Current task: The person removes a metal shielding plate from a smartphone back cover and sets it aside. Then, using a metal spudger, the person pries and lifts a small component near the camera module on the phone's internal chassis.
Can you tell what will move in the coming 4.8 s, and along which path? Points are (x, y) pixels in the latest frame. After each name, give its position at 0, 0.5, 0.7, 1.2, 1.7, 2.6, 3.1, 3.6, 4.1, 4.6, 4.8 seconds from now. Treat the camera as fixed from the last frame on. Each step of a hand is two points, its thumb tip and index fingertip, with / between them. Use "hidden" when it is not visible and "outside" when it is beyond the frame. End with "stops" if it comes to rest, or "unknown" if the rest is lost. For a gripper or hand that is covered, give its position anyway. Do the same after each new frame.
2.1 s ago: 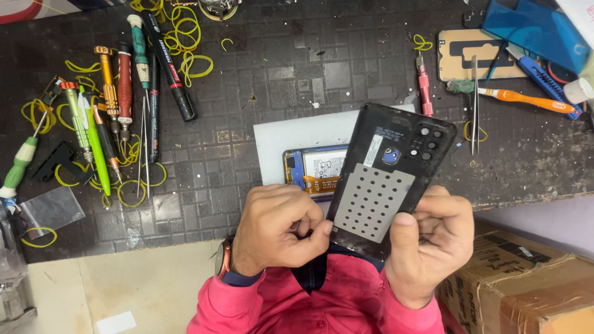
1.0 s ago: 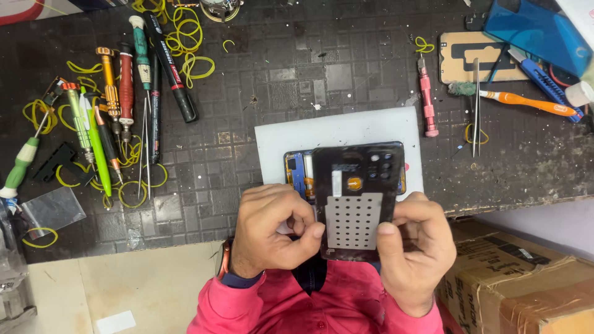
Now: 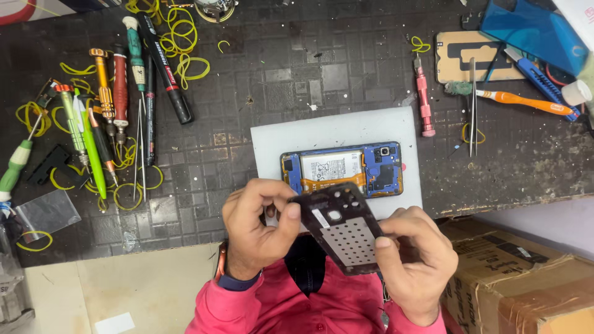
black phone back cover: (342, 227) (345, 227) (367, 215) (354, 210) (325, 233) (260, 227) (307, 213) (300, 192) (307, 186) (334, 206) (323, 205)
orange and white toothbrush: (512, 98) (512, 98) (512, 98) (512, 98) (512, 98) (572, 111) outside (474, 263) (386, 238) (371, 205) (373, 235)
left hand: (297, 200)/(285, 193) (290, 196)/(288, 197) (279, 193)/(284, 194) (322, 236)/(307, 218) (284, 232)/(280, 227) (186, 213)/(222, 169) (223, 182)/(272, 147) (200, 177)/(270, 129) (215, 161)/(299, 124) (268, 172)/(342, 146) (269, 171)/(327, 153)
right hand: (379, 235)/(382, 227) (384, 233)/(388, 227) (401, 228)/(400, 214) (359, 231)/(362, 202) (516, 181)/(509, 183) (592, 153)/(592, 150) outside/(589, 165) (438, 246)/(433, 243) (390, 260)/(384, 248) (386, 243)/(389, 219) (382, 260)/(386, 235)

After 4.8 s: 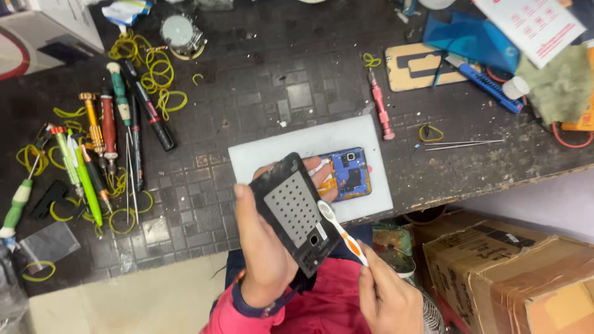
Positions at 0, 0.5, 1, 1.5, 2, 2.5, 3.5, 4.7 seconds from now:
black phone back cover: (295, 212) (311, 222) (300, 209) (313, 241) (381, 153) (461, 50) stops
orange and white toothbrush: (347, 238) (330, 222) (311, 252) (373, 255) (472, 69) (411, 33) stops
metal tweezers: (463, 144) (463, 144) (463, 144) (463, 144) (463, 144) (442, 138) (408, 194) (401, 198)
left hand: (239, 185)/(294, 164) (259, 191)/(315, 166) (222, 194)/(297, 155) (265, 227)/(310, 193) (284, 205)/(272, 172) (252, 247)/(237, 168) (343, 205)/(317, 153) (339, 204)/(320, 154)
right hand: (363, 262)/(364, 237) (352, 257)/(351, 233) (342, 285)/(339, 265) (362, 270)/(363, 257) (495, 119)/(516, 87) (458, 147)/(459, 149) (397, 200)/(394, 183) (389, 196)/(407, 194)

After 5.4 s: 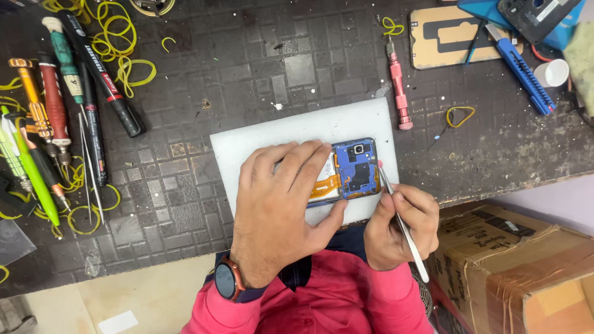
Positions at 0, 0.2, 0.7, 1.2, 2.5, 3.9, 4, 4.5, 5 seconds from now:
metal tweezers: (403, 224) (400, 223) (398, 221) (400, 218) (418, 193) (411, 183) (410, 180) (411, 166) (408, 165)
right hand: (386, 190)/(400, 197) (385, 188)/(396, 195) (382, 180)/(391, 188) (385, 192)/(401, 180) (404, 191)/(411, 178) (407, 182)/(411, 174) (412, 178)/(412, 174) (413, 170)/(408, 164) (421, 166)/(405, 150)

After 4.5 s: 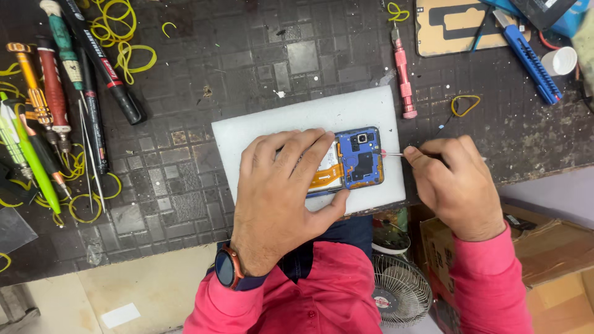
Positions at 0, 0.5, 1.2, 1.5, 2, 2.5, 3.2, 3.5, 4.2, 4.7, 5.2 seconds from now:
metal tweezers: (413, 156) (409, 154) (412, 161) (411, 161) (411, 159) (410, 157) (409, 154) (409, 153) (422, 164) (506, 151) (480, 177)
right hand: (414, 162)/(410, 155) (422, 157)/(406, 141) (415, 163)/(410, 153) (417, 163)/(410, 153) (419, 160)/(411, 150) (419, 158)/(408, 147) (413, 159)/(407, 146) (414, 158)/(412, 147) (416, 166)/(418, 151) (535, 175)/(537, 173) (445, 173)/(458, 167)

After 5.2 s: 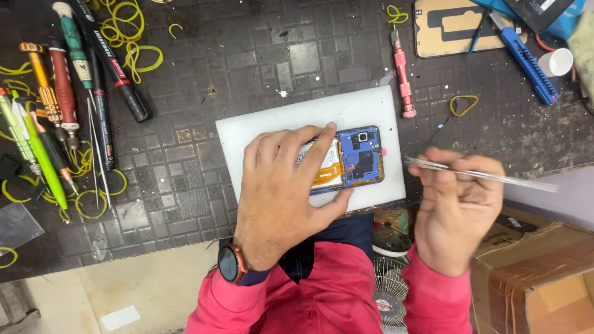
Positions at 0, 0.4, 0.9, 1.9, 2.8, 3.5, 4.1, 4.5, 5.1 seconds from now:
metal tweezers: (481, 174) (448, 180) (420, 203) (465, 164) (488, 100) (488, 100) (488, 100) (459, 90) (402, 173)
brown cardboard box: (524, 269) (524, 269) (524, 269) (524, 269) (524, 269) (540, 311) (555, 283) stops
left hand: (345, 192)/(332, 126) (345, 193)/(332, 129) (347, 191)/(331, 127) (350, 192)/(337, 132) (357, 192)/(347, 135) (359, 185)/(352, 131) (354, 197)/(345, 140) (348, 189)/(335, 130) (348, 188)/(333, 130)
right hand: (446, 170)/(458, 164) (422, 169)/(439, 166) (399, 175)/(422, 186) (450, 150)/(457, 141) (514, 253)/(549, 261) (506, 304)/(500, 307) (469, 207)/(507, 197) (459, 88)/(471, 81) (391, 166)/(398, 160)

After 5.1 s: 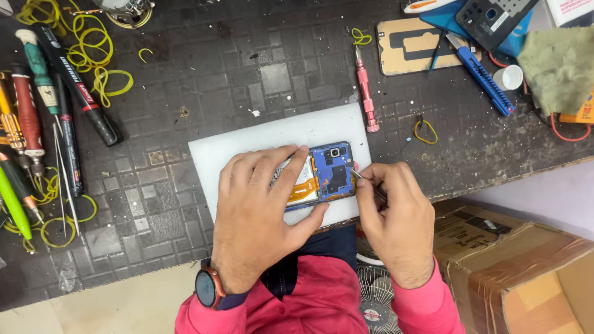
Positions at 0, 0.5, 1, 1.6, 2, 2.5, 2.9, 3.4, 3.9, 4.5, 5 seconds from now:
metal tweezers: (373, 186) (380, 185) (380, 185) (373, 187) (373, 187) (374, 184) (376, 183) (373, 173) (373, 170) (383, 174) (381, 170)
right hand: (362, 180)/(368, 174) (367, 176)/(373, 171) (366, 177)/(371, 170) (362, 174)/(367, 170) (359, 170)/(365, 169) (359, 166)/(363, 161) (367, 184)/(371, 167) (370, 172)/(365, 161) (375, 172)/(373, 161) (377, 177)/(378, 163) (378, 179)/(381, 163)

